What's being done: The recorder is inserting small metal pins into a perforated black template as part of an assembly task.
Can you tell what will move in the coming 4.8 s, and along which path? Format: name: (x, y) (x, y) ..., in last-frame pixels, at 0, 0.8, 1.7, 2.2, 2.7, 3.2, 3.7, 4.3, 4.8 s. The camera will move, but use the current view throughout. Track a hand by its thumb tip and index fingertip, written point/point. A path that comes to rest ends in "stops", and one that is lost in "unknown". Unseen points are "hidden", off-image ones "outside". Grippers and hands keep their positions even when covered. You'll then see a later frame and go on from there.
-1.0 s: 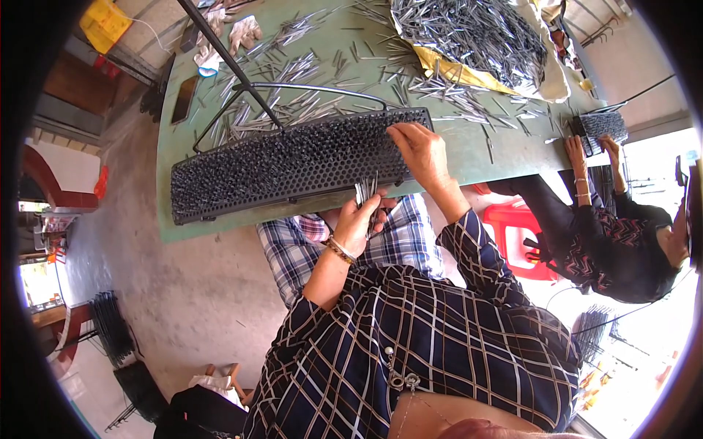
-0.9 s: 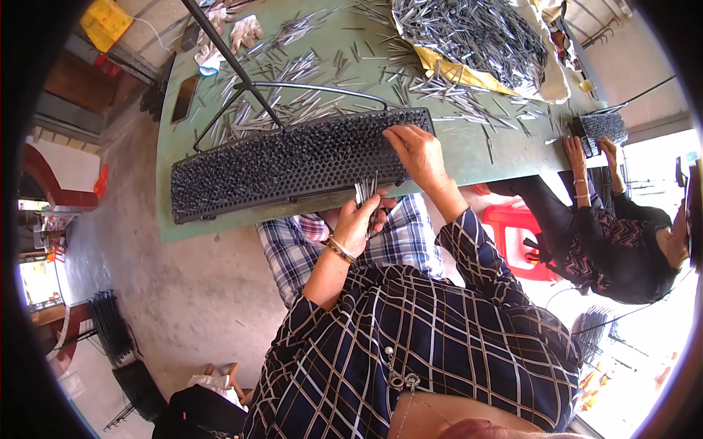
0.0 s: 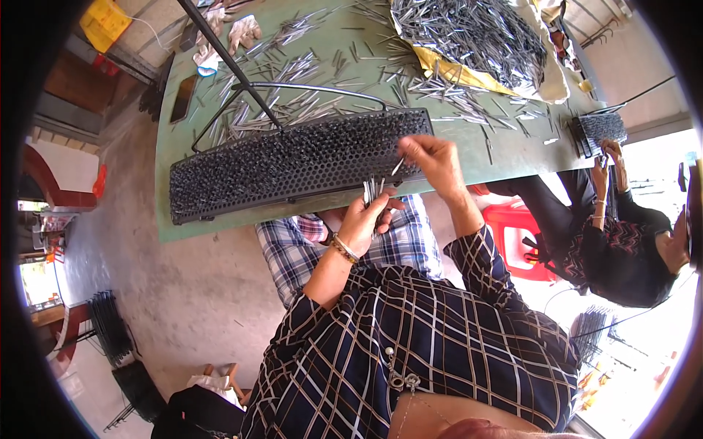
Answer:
right hand: (404, 143)/(401, 145) (395, 139)/(397, 131) (421, 128)/(421, 126) (420, 133)/(421, 129) (417, 134)/(417, 128) (411, 142)/(409, 134) (409, 139)/(411, 133) (406, 144)/(408, 136) (399, 166)/(399, 162)

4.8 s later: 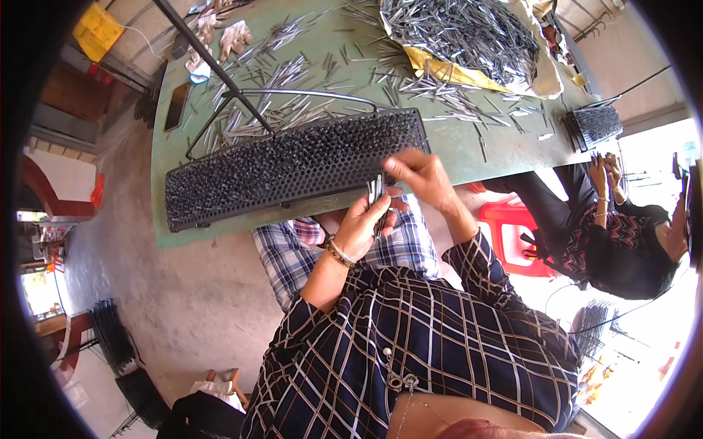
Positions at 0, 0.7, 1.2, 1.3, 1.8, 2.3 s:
single silver metal pin: (382, 179) (417, 142) hidden hidden hidden hidden
right hand: (390, 168)/(389, 164) (427, 127)/(424, 126) (409, 133)/(409, 125) (409, 134)/(409, 127) (414, 132)/(413, 120) (411, 138)/(409, 129)

